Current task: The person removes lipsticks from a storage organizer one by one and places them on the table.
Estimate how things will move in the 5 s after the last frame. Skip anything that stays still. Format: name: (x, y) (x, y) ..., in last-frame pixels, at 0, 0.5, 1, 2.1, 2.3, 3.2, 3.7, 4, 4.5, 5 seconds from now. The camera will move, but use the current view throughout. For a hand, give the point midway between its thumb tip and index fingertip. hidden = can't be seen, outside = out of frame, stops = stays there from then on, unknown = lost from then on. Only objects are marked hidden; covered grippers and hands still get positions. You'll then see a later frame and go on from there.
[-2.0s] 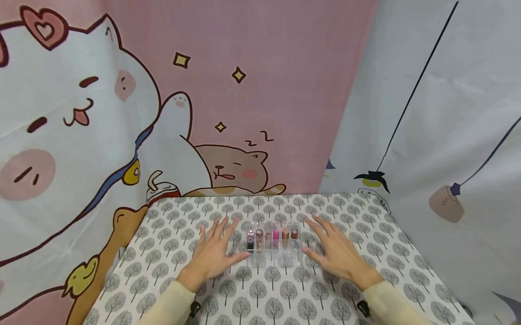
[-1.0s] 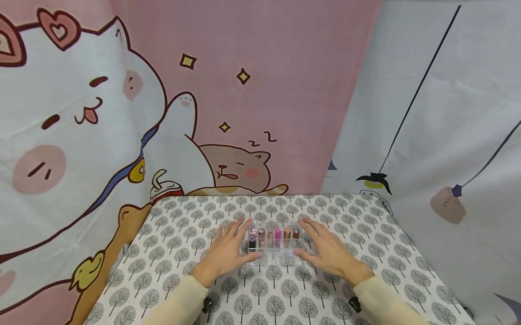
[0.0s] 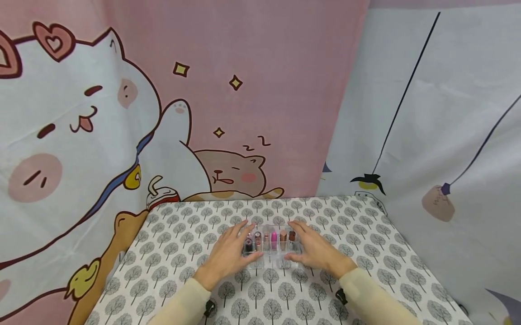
slim beige and pink lipstick: (258, 246) (258, 246) hidden hidden hidden hidden hidden (257, 243) (257, 241) (255, 235)

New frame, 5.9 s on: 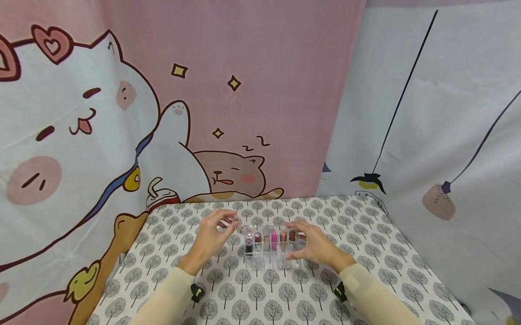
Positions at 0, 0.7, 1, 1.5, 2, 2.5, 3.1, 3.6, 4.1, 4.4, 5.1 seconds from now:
slim beige and pink lipstick: (239, 225) (229, 227) (228, 230) (232, 235) (232, 236) (232, 236) (232, 236) hidden hidden hidden hidden
left hand: (242, 220) (236, 221) (235, 224) (238, 230) (239, 231) (237, 228) (241, 224) (252, 232) (259, 242) stops

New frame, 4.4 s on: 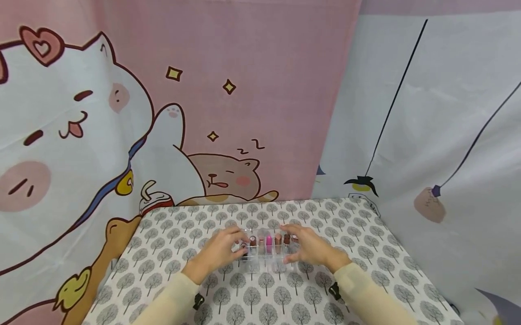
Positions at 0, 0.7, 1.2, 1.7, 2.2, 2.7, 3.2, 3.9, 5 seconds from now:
black lipstick with clear cap: (244, 251) (245, 251) (245, 251) (245, 251) (246, 251) (246, 251) (246, 248) (243, 243) (225, 237)
left hand: (254, 247) (253, 248) (252, 249) (253, 248) (254, 246) (254, 243) (254, 242) (249, 235) (230, 230)

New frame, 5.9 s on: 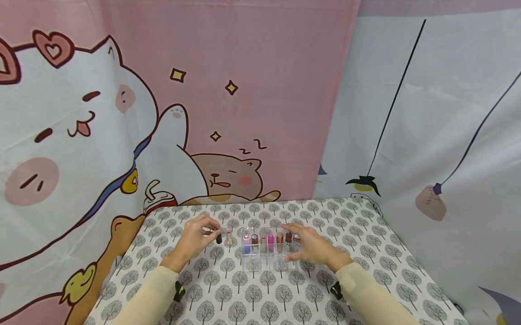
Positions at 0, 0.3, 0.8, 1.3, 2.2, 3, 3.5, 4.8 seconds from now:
left hand: (225, 230) (225, 232) (226, 234) (227, 233) (229, 232) (239, 235) (245, 235) (253, 238)

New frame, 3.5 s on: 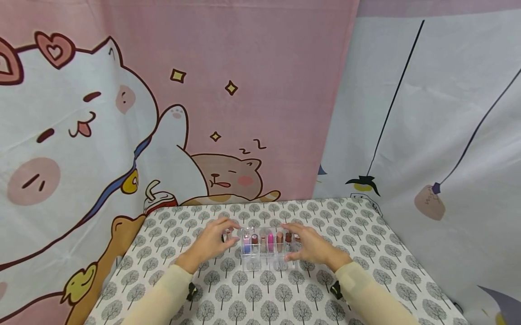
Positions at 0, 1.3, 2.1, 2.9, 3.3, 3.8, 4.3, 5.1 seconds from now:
left hand: (245, 235) (253, 238) (255, 239) (254, 242) (255, 241) (256, 238) (255, 232) (252, 227)

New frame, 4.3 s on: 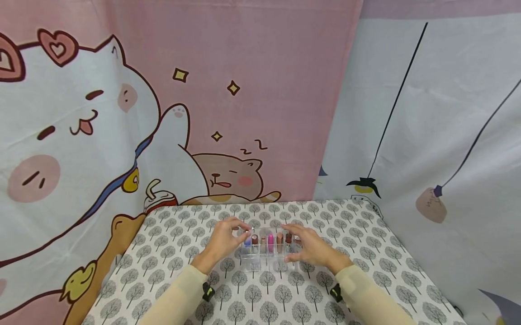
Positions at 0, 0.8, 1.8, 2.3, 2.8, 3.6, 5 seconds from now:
blue lipstick with clear cap: (247, 240) (245, 236) (237, 230) (225, 229) (216, 231) (211, 238) (211, 240)
left hand: (256, 232) (253, 228) (242, 222) (229, 221) (220, 222) (216, 230) (217, 230)

